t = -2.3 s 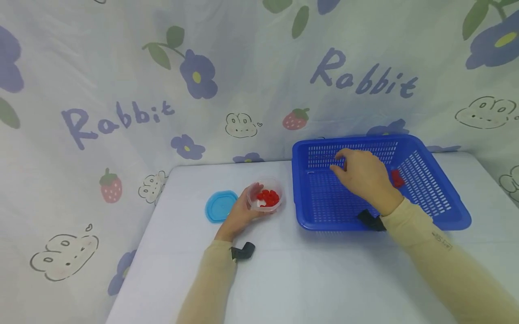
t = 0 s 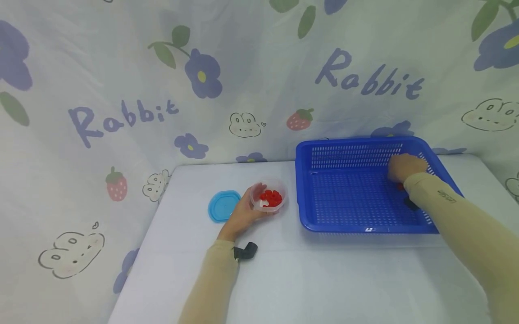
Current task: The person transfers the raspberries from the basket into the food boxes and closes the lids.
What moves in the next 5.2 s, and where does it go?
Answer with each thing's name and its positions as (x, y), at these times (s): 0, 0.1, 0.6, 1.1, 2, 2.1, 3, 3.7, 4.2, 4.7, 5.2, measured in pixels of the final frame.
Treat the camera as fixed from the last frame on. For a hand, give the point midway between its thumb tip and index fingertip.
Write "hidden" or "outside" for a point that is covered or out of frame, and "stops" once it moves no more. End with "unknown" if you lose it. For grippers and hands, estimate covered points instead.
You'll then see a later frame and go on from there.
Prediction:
red raspberry: hidden hidden hidden hidden hidden hidden hidden hidden (362, 165) (343, 166) (323, 170)
right hand: (389, 175) (390, 173) (392, 171) (391, 175) (390, 174) (389, 173) (376, 175) (371, 175) (356, 164) (333, 170) (311, 176)

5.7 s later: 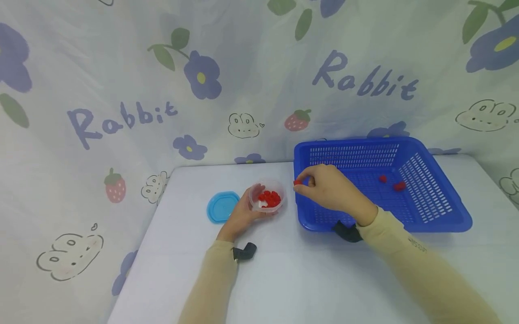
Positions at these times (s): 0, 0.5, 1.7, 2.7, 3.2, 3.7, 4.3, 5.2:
red raspberry: (298, 183) (276, 191) hidden hidden hidden hidden hidden hidden
right hand: (287, 188) (266, 193) (257, 197) (271, 183) (304, 169) (338, 160) (362, 164) (376, 179)

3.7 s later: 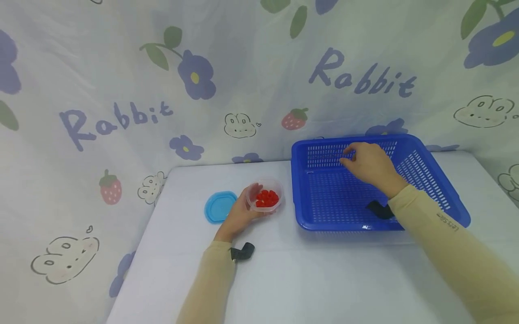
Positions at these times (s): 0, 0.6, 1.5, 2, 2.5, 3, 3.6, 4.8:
red raspberry: hidden hidden hidden hidden hidden (370, 167) (357, 164) (305, 189)
right hand: (336, 158) (360, 162) (374, 177) (374, 178) (371, 178) (363, 171) (348, 169) (296, 195)

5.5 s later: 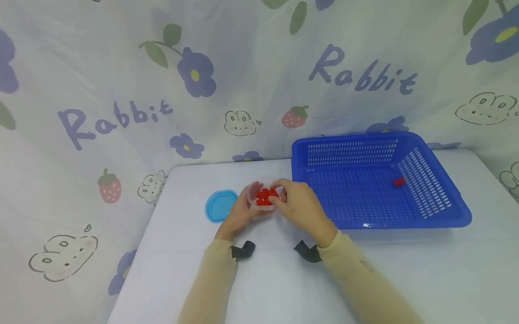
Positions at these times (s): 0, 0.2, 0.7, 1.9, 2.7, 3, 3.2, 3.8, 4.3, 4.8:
red raspberry: (273, 193) (267, 193) (262, 193) hidden hidden hidden hidden hidden hidden hidden
right hand: (262, 195) (255, 195) (251, 195) (253, 196) (297, 178) (317, 172) (329, 169) (360, 161) (379, 177) (387, 183)

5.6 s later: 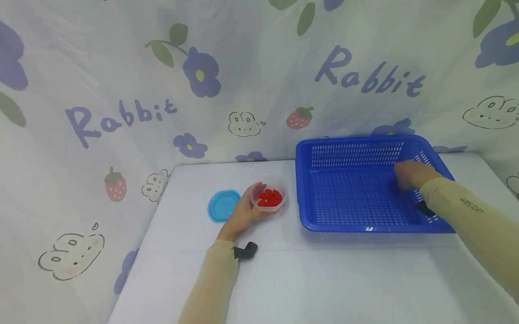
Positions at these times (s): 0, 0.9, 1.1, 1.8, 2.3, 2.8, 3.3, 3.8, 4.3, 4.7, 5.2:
red raspberry: hidden (388, 173) (382, 174) (359, 173) (341, 178) (316, 188) (288, 197) (271, 194) (266, 193) hidden hidden
right hand: (396, 186) (380, 182) (375, 180) (349, 178) (329, 183) (305, 194) (276, 200) (261, 196) (256, 195) stops

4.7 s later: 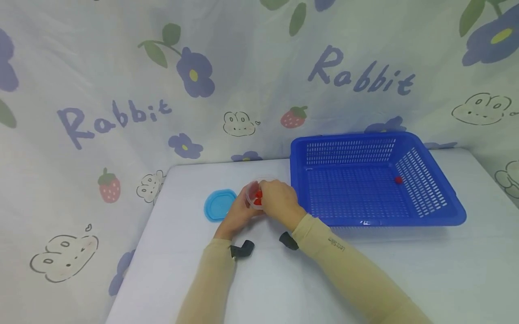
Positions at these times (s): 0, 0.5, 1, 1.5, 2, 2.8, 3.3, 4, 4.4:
right hand: (253, 197) (250, 193) (265, 186) (306, 176) (341, 166) (377, 173) (387, 174) (387, 172) (386, 170)

